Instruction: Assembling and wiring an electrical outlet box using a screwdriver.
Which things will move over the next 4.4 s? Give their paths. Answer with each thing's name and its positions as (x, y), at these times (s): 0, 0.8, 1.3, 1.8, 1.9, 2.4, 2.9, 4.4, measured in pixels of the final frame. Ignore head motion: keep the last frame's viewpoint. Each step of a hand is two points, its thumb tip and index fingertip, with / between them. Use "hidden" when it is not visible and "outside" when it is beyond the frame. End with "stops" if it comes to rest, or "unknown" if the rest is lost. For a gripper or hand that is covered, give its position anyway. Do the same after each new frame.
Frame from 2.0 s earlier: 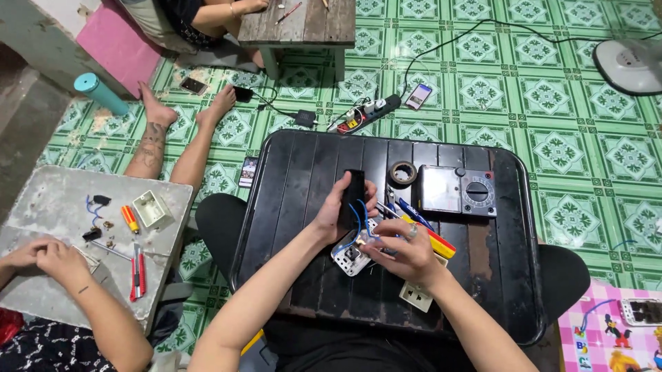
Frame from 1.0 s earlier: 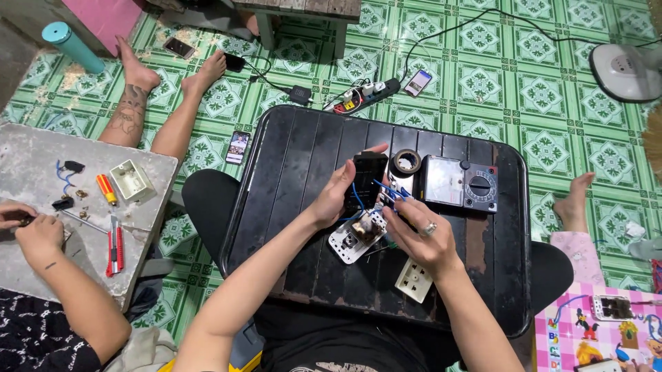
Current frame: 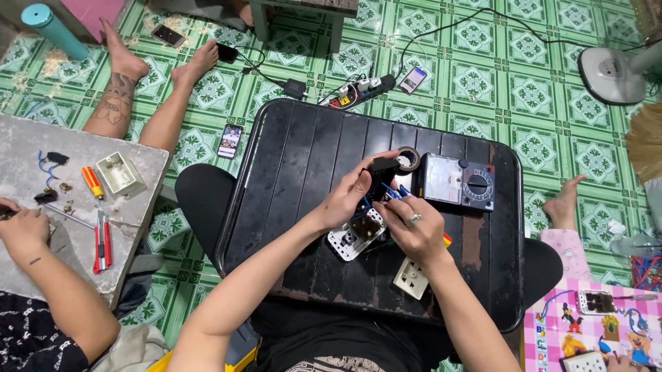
black socket body with blue wires: (381, 180) (373, 177) (375, 184) (362, 174) (360, 171) (366, 171) (379, 191) (377, 186)
left hand: (368, 171)/(397, 153) (356, 165)/(381, 143) (370, 195)/(386, 154) (349, 183)/(366, 146) (350, 182)/(362, 142) (366, 168)/(371, 135) (359, 223)/(395, 159) (365, 213)/(385, 139)
right hand: (386, 209)/(380, 205) (391, 206)/(391, 193) (378, 216)/(385, 206) (378, 217)/(385, 199) (377, 216)/(390, 198) (385, 210)/(389, 207) (395, 215)/(401, 210) (395, 207)/(399, 205)

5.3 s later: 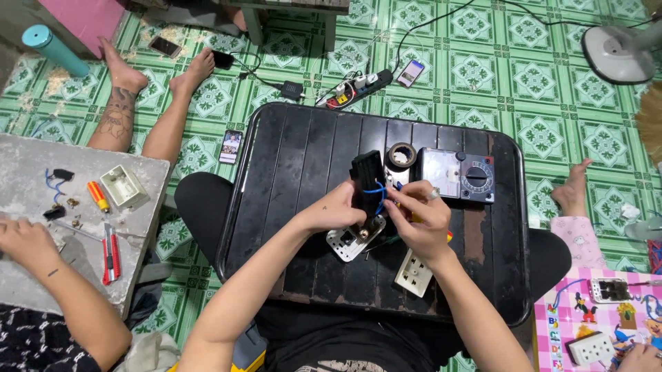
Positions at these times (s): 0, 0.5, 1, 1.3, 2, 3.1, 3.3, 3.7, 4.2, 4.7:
black socket body with blue wires: (368, 183) (364, 177) (358, 172) (353, 171) (353, 171) (376, 161) (375, 162) (381, 164) (373, 170) (370, 174)
left hand: (355, 221)/(373, 190) (361, 221)/(370, 175) (365, 217)/(375, 163) (363, 212)/(369, 157) (358, 209)/(369, 159) (375, 186)/(378, 154) (375, 189)/(380, 154) (377, 193)/(381, 156) (383, 191)/(385, 164) (389, 195)/(380, 173)
right hand: (387, 197)/(389, 186) (380, 209)/(374, 200) (379, 209)/(384, 185) (383, 201)/(381, 194) (381, 204)/(380, 205) (380, 208)/(385, 218) (377, 210)/(382, 217) (380, 208)/(381, 215) (374, 216)/(377, 219) (372, 220)/(375, 222)

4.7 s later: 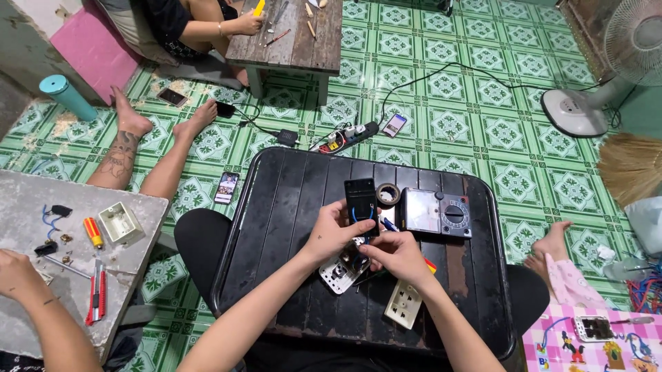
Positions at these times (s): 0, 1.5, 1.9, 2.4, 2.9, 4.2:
black socket body with blue wires: (362, 207) (375, 228) (406, 200) (418, 197) (428, 193) (402, 206)
cream outlet faceplate: (403, 302) (403, 302) (403, 302) (411, 295) (389, 241) (337, 218)
left hand: (380, 224)/(371, 205) (352, 207)/(371, 204) (373, 220)/(371, 214) (393, 318)/(397, 300) (374, 250)/(366, 235) (335, 204)/(335, 189)
right hand: (364, 250)/(367, 252) (366, 246)/(379, 208) (395, 216)/(416, 195) (404, 212)/(427, 193) (415, 211)/(433, 194) (393, 221)/(412, 198)

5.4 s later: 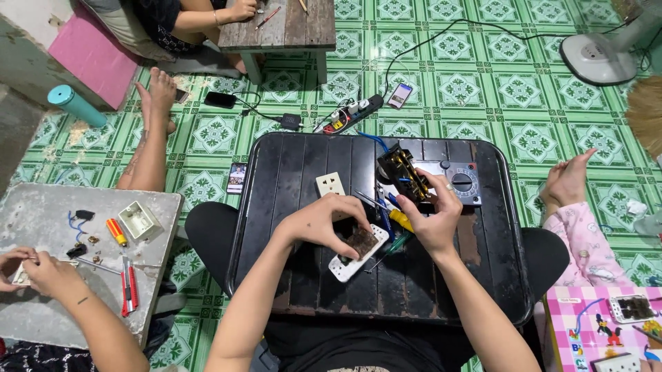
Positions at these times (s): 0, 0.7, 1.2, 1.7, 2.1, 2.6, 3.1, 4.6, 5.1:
black socket body with blue wires: (404, 177) (401, 178) (400, 176) (400, 179) (393, 182) (398, 183) (398, 183) (346, 236) (346, 236)
white switch plate with mechanism: (358, 251) (343, 177) (349, 175) (349, 178) (349, 177) (362, 222) (363, 240) (346, 246) (346, 246)
left hand: (358, 258)/(368, 232) (351, 190)/(333, 149) (354, 192)/(342, 160) (352, 188)/(335, 152) (353, 182)/(343, 151) (362, 241)/(367, 211) (352, 247)/(351, 228) (64, 245)/(60, 247) (124, 192)/(131, 188)
right hand: (396, 194)/(415, 168) (393, 194)/(412, 167) (391, 196)/(410, 168) (391, 196)/(409, 168) (386, 203)/(402, 174) (389, 200)/(405, 174) (391, 199)/(404, 169) (577, 171)/(571, 166) (587, 171)/(605, 156)

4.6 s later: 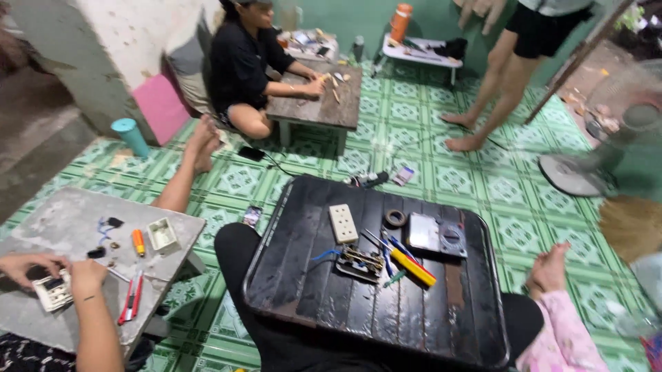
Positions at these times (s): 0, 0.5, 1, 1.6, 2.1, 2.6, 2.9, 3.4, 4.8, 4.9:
left hand: (106, 262)/(100, 265) (177, 222)/(182, 220) (215, 160)/(219, 155) (138, 270)/(137, 277) (145, 248)/(143, 253) (143, 275)/(142, 280) (138, 273)/(138, 278) (248, 246)/(252, 244) (370, 288)/(376, 264) (371, 288)/(377, 263)
right hand: (554, 252)/(549, 248) (565, 257)/(577, 244) (538, 248)/(553, 228) (546, 250)/(567, 230) (562, 250)/(571, 235) (548, 250)/(552, 240) (550, 256)/(565, 240) (476, 253)/(496, 257) (418, 267)/(421, 258) (416, 262)/(419, 258)

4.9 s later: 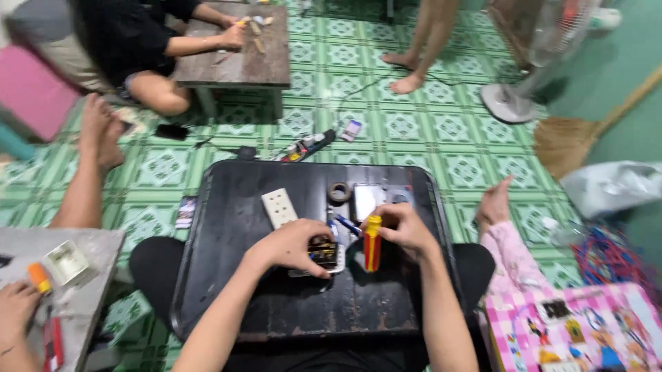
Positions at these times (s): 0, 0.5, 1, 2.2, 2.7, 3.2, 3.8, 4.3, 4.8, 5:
black socket body with blue wires: (320, 251) (315, 243) (313, 252) (320, 240) (318, 232) (324, 246) stops
yellow and red screwdriver: (372, 242) (377, 220) (366, 228) (406, 203) (413, 201) (416, 205) (414, 204) (403, 214) (402, 222) (444, 219)
left hand: (324, 276)/(328, 243) (320, 268)/(325, 235) (327, 275)/(330, 240) (322, 257)/(329, 228) (330, 248)/(329, 217) (328, 265)/(331, 230) (335, 263)/(327, 233) stops
right hand: (370, 236)/(373, 229) (376, 213)/(369, 205) (371, 219)/(366, 212) (427, 189)/(427, 180) (436, 188)/(435, 185) (440, 190)/(438, 189) (438, 189)/(437, 187) (407, 212)/(419, 188) (403, 221)/(417, 191) (465, 206)/(453, 182)

